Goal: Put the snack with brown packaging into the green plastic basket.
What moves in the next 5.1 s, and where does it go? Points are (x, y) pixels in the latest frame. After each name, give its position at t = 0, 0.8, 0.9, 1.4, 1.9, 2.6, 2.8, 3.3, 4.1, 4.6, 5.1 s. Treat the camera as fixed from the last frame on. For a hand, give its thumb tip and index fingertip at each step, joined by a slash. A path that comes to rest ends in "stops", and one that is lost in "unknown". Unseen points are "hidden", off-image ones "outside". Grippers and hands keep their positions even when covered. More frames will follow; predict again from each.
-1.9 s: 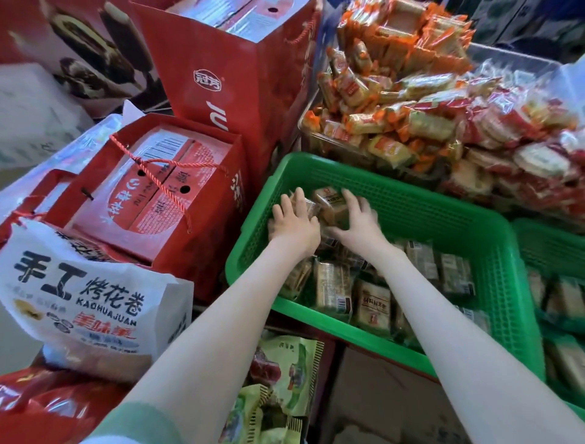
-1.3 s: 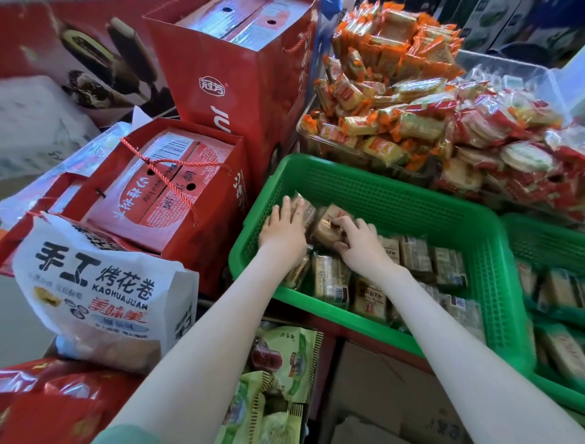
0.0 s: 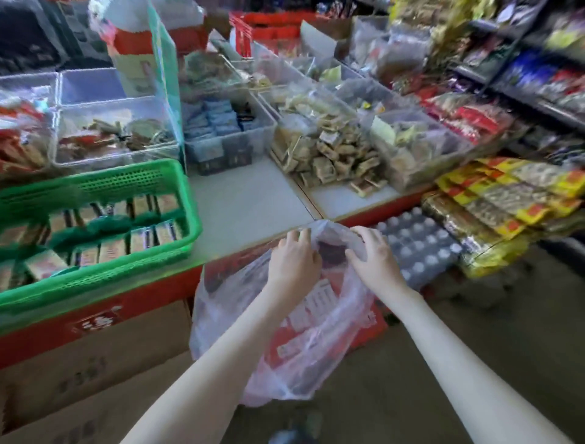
brown snack packet: hidden (320, 166) (319, 168) (341, 179) (333, 203) outside outside outside outside outside outside
pair of brown snack packets: hidden (364, 185) (364, 186) (374, 184) (362, 186) outside outside outside outside outside outside
left hand: (313, 249)/(306, 229) (336, 185)/(328, 171) (332, 187)/(327, 173) (352, 189)/(349, 177) (348, 214)/(339, 194) outside outside outside outside outside (76, 290)/(70, 256)
right hand: (348, 250)/(350, 230) (359, 195)/(367, 178) (362, 196)/(367, 181) (370, 198)/(373, 184) (355, 207)/(359, 188) outside outside outside outside outside (98, 280)/(114, 263)

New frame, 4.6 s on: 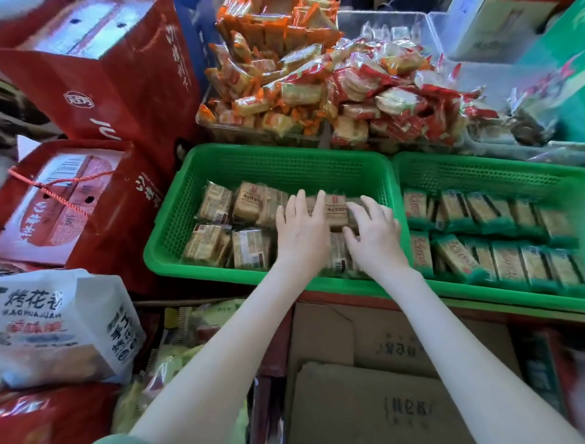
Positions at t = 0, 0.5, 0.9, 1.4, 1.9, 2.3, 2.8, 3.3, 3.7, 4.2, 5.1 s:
left hand: (323, 220)/(316, 187) outside outside outside outside outside outside outside outside outside outside
right hand: (346, 226)/(349, 201) outside outside outside outside outside outside outside outside outside outside

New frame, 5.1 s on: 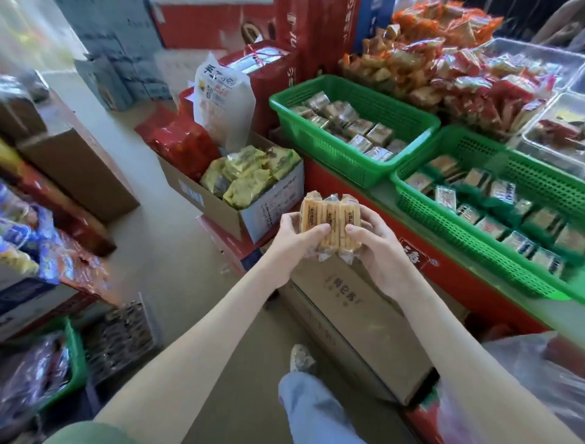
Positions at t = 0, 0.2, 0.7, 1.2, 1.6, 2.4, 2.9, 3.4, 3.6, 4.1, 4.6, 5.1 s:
pair of brown snack packets: (320, 222) (300, 161) (289, 87) (330, 96) (333, 126) stops
brown snack packet: (349, 225) (325, 162) (337, 126) hidden hidden (353, 139) stops
left hand: (330, 228)/(310, 218) (306, 161)/(291, 159) (294, 86)/(279, 87) (328, 103)/(324, 94) (307, 109)/(307, 94) (343, 156)/(350, 143) outside/(584, 381) outside outside outside outside outside
right hand: (346, 228)/(346, 206) (319, 160)/(330, 142) (329, 120)/(348, 122) (329, 98)/(343, 101) (339, 119)/(351, 118) (357, 152)/(366, 142) outside outside outside outside outside outside

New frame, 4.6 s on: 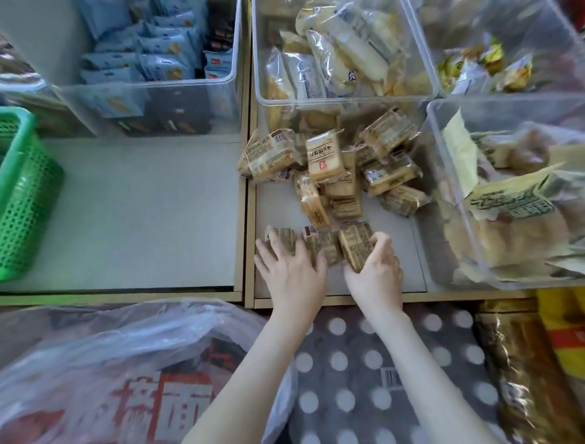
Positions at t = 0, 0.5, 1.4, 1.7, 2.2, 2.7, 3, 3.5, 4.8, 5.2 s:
pair of brown snack packets: (302, 244) (300, 257) outside outside outside outside outside outside hidden outside
brown snack packet: (356, 245) (374, 258) outside outside outside outside outside outside outside outside
left hand: (320, 254)/(299, 247) (334, 268)/(297, 250) outside/(1, 404) outside outside outside outside outside outside outside
right hand: (344, 263)/(371, 239) (362, 274)/(393, 254) outside unknown

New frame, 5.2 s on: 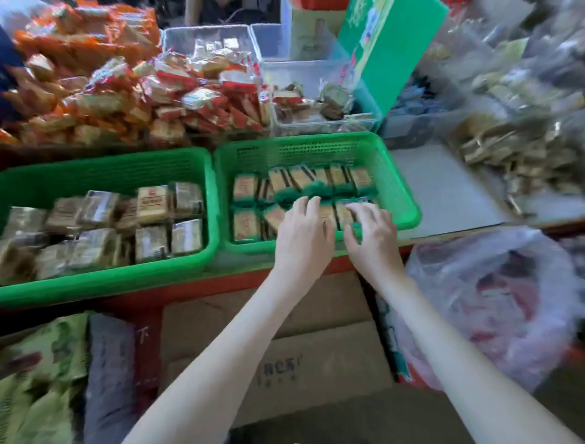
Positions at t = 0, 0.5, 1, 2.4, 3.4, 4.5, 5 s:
brown snack packet: (534, 206) (534, 206) (525, 198) (490, 264) (21, 280) (94, 248) (94, 248)
brown snack packet: (574, 183) (574, 183) (574, 183) (538, 230) (148, 226) (149, 241) (149, 241)
left hand: (325, 224)/(313, 203) outside/(584, 210) (546, 204)/(530, 192) (523, 280)/(512, 255) (38, 286)/outside (309, 271)/(304, 240) outside
right hand: (349, 224)/(348, 209) outside outside (547, 252)/(526, 224) (150, 248)/(143, 217) (328, 267)/(333, 248) outside

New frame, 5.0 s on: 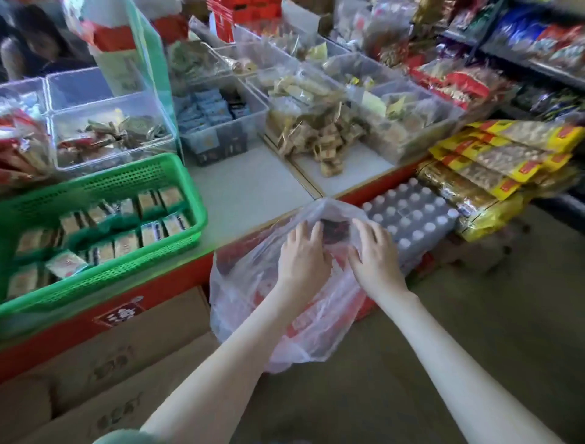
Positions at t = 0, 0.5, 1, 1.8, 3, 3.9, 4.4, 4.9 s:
brown snack packet: (331, 168) (331, 168) (334, 176) (342, 178) outside outside outside outside
brown snack packet: hidden hidden (326, 146) (360, 161) outside outside outside outside
left hand: (323, 248)/(318, 221) (346, 169)/(335, 154) (341, 187)/(328, 174) (350, 186)/(332, 184) outside outside outside outside
right hand: (350, 247)/(355, 222) (379, 183)/(379, 160) (344, 154)/(321, 145) (359, 169)/(354, 166) (18, 413)/outside outside outside (15, 293)/(43, 258)

